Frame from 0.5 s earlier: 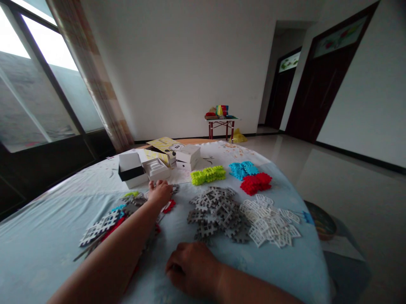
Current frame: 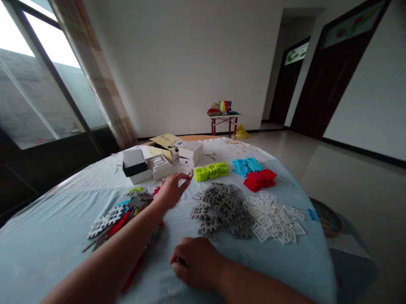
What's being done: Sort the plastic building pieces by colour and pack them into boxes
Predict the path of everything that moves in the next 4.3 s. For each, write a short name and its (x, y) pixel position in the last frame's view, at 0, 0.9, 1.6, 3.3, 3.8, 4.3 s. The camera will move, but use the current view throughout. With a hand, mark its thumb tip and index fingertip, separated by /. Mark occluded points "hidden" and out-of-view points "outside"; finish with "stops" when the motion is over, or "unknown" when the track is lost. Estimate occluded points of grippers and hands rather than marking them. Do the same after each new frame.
left hand: (189, 182)/(190, 180) (89, 211)/(90, 211) (99, 214)/(105, 213) unknown
right hand: (175, 268)/(172, 269) (175, 269)/(171, 270) (166, 209)/(160, 206) (222, 220)/(229, 195) (210, 218)/(219, 195) (192, 203)/(193, 191)

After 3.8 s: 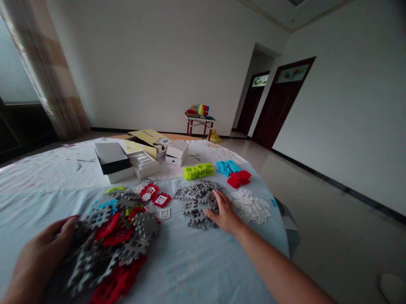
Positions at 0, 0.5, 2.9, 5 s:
white window grid: (164, 214) (164, 214) (164, 214) (232, 198)
right hand: (207, 211)/(214, 191) (195, 198)/(194, 188) (227, 183)/(223, 182) (231, 197)/(229, 193)

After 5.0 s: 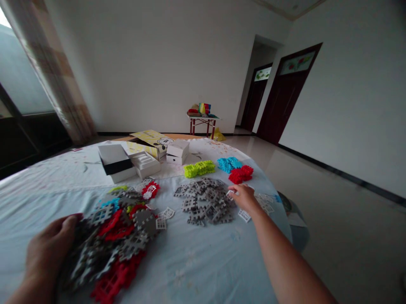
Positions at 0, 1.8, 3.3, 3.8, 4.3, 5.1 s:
white window grid: (168, 214) (168, 214) (165, 216) (237, 182) hidden hidden
solid gray square tile: (143, 219) (143, 219) (143, 219) (143, 219) (143, 219) (155, 230)
right hand: (230, 193)/(229, 190) (233, 184)/(227, 177) (172, 219)/(162, 215) (235, 185)/(230, 182) (248, 181)/(243, 178) (155, 247)/(142, 226)

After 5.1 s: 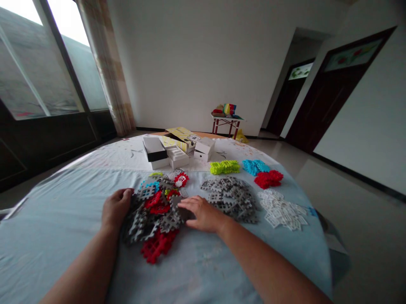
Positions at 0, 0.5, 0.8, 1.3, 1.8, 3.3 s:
solid gray square tile: (185, 213) (221, 180) hidden hidden hidden hidden
solid gray square tile: (177, 203) (177, 203) (177, 203) (179, 204) (187, 203) (227, 184)
left hand: (131, 190)/(133, 191) (132, 190)/(134, 192) (131, 191)/(134, 192) (132, 191)/(135, 193) (132, 191)/(135, 192) (125, 190)/(100, 185)
right hand: (187, 226)/(177, 206) (217, 188)/(218, 173) (212, 188)/(212, 175) (183, 211)/(176, 197) (188, 211)/(183, 195) (184, 180)/(182, 175)

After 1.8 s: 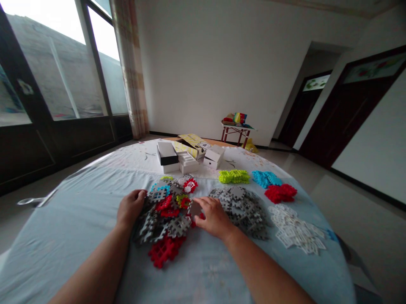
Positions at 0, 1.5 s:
solid gray square tile: (195, 209) (237, 194)
left hand: (146, 192)/(148, 193) (140, 190)/(118, 183)
right hand: (197, 217)/(193, 200) (194, 186)/(191, 180)

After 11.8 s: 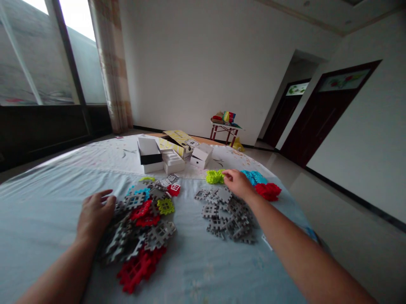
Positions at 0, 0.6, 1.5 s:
left hand: (113, 196)/(113, 192) (118, 197)/(120, 195) (119, 195)/(123, 195)
right hand: (226, 178)/(221, 174) (167, 180)/(169, 178) (179, 203)/(172, 197)

